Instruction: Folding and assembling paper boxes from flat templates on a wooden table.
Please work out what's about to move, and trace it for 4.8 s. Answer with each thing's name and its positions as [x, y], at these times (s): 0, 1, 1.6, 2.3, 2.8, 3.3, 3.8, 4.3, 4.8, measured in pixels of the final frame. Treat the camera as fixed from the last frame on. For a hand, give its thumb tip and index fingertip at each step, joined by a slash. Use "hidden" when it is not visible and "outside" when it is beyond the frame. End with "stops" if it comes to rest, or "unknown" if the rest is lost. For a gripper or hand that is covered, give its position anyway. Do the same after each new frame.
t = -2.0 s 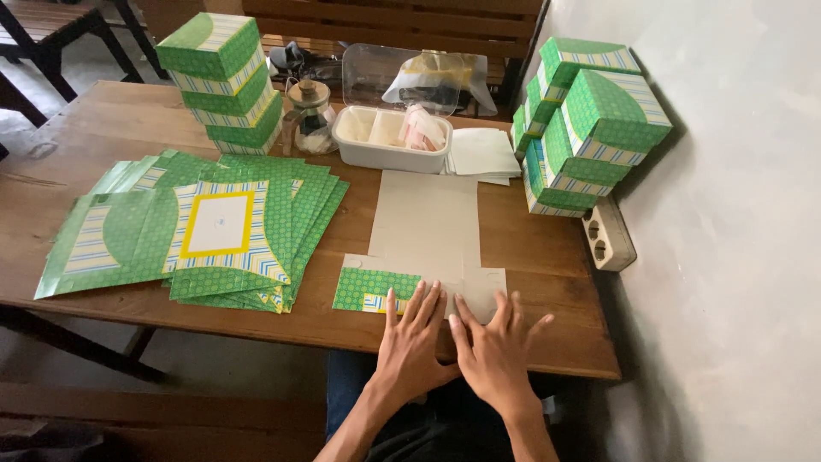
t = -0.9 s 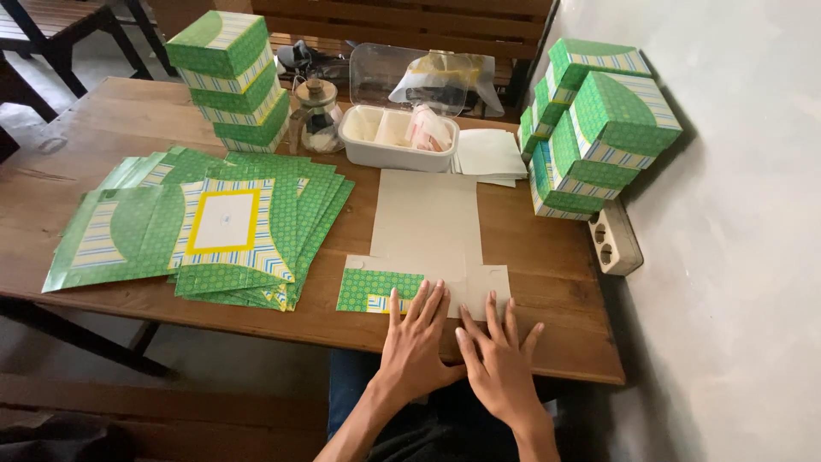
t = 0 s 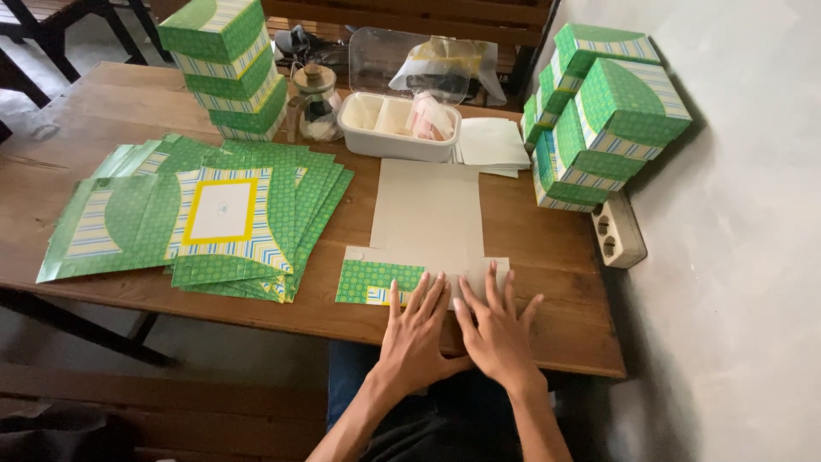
left hand: [475, 359]/[452, 282] [473, 360]/[442, 281] [384, 306]/[375, 259] [365, 271]/[332, 230] [421, 308]/[411, 259] [443, 312]/[420, 267] [406, 334]/[390, 289] [405, 327]/[388, 294] [409, 300]/[391, 265]
right hand: [456, 301]/[460, 277] [456, 306]/[462, 280] [407, 306]/[413, 270] [408, 310]/[396, 276] [414, 313]/[432, 266] [411, 316]/[421, 268] [407, 309]/[421, 271] [407, 310]/[421, 272] [404, 313]/[413, 273]

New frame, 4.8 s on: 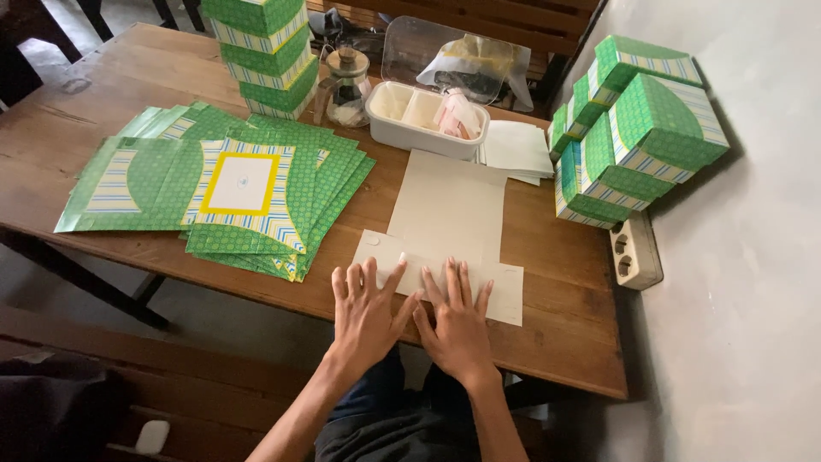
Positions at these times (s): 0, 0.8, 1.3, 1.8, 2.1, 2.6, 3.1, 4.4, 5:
left hand: [418, 295]/[403, 257] [416, 325]/[399, 284] [425, 292]/[404, 257] [428, 297]/[404, 265] [419, 328]/[401, 285] [419, 288]/[409, 255] [418, 310]/[408, 272] [369, 291]/[382, 285] [400, 282]/[424, 250]
right hand: [411, 307]/[423, 269] [413, 307]/[424, 269] [412, 307]/[423, 269] [418, 309]/[425, 270] [414, 305]/[424, 268] [414, 307]/[423, 270] [414, 307]/[425, 270] [513, 309]/[512, 283] [504, 278]/[480, 252]

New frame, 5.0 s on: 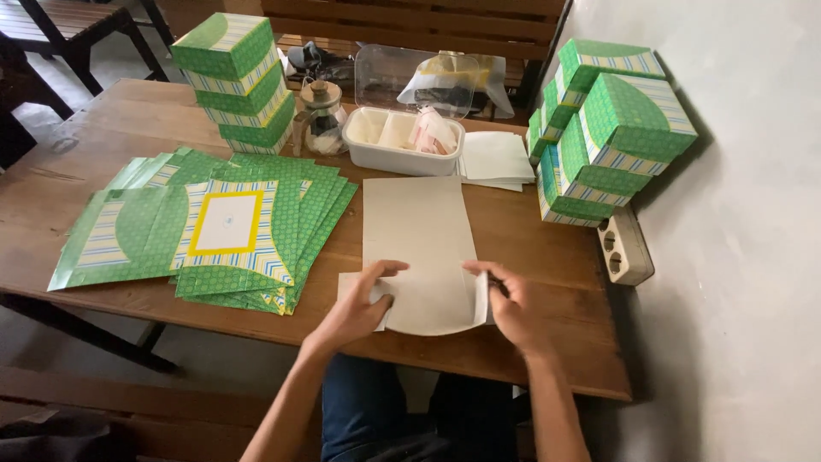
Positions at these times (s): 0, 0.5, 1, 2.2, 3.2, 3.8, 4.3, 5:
green patterned paper box template: [419, 266] [418, 280] [438, 315] [469, 331] [419, 319] [423, 318] [425, 313] [426, 311]
left hand: [387, 302]/[407, 268] [380, 310]/[395, 310] [443, 423]/[450, 420] [446, 344]/[454, 308] [335, 272]/[337, 244] [464, 339]/[466, 293] [468, 328]/[472, 293] [466, 326]/[469, 293]
right hand: [489, 287]/[461, 264] [523, 298]/[498, 288] [552, 388]/[531, 399] [610, 318]/[567, 313] [419, 339]/[424, 303] [497, 344]/[500, 310] [487, 351]/[488, 331] [470, 297]/[514, 270]

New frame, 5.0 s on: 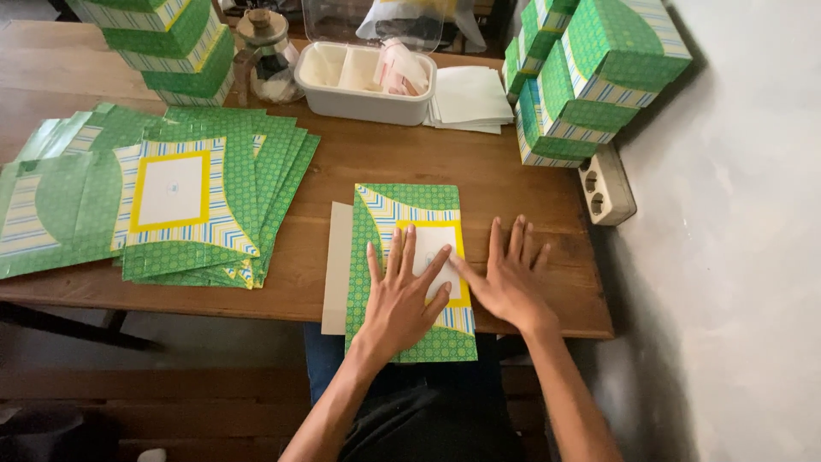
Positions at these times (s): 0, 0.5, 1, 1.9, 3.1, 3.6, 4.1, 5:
left hand: [449, 285]/[449, 250] [447, 285]/[436, 242] [449, 290]/[439, 242] [452, 287]/[445, 249] [449, 284]/[438, 238] [455, 282]/[441, 239] [455, 279]/[439, 234] [412, 286]/[396, 239]
right hand: [451, 254]/[495, 221] [448, 254]/[464, 208] [461, 334]/[467, 291] [460, 278]/[453, 248] [464, 297]/[482, 260] [484, 320]/[473, 287] [480, 323]/[466, 287] [454, 256]/[453, 231]

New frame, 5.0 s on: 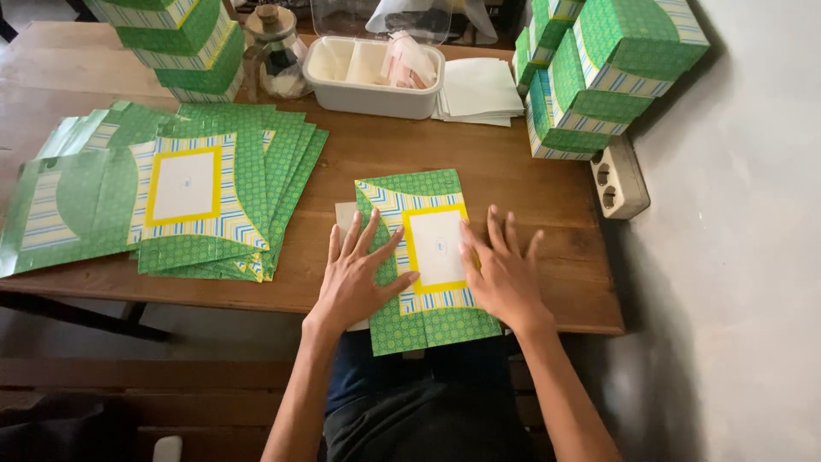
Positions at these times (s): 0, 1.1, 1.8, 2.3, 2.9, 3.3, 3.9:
green patterned paper box template: [419, 262] [418, 262] [419, 262] [414, 265] [462, 249] [479, 254] [443, 249]
left hand: [419, 279]/[403, 232] [417, 276]/[400, 228] [420, 279]/[402, 231] [414, 268]/[372, 205] [403, 264]/[378, 217] [379, 280]/[357, 247] [353, 304]/[305, 276]
right hand: [462, 250]/[461, 224] [468, 306]/[471, 268] [446, 252]/[456, 218] [430, 354]/[426, 307] [544, 309]/[542, 342] [552, 330]/[564, 314] [429, 312]/[417, 298]

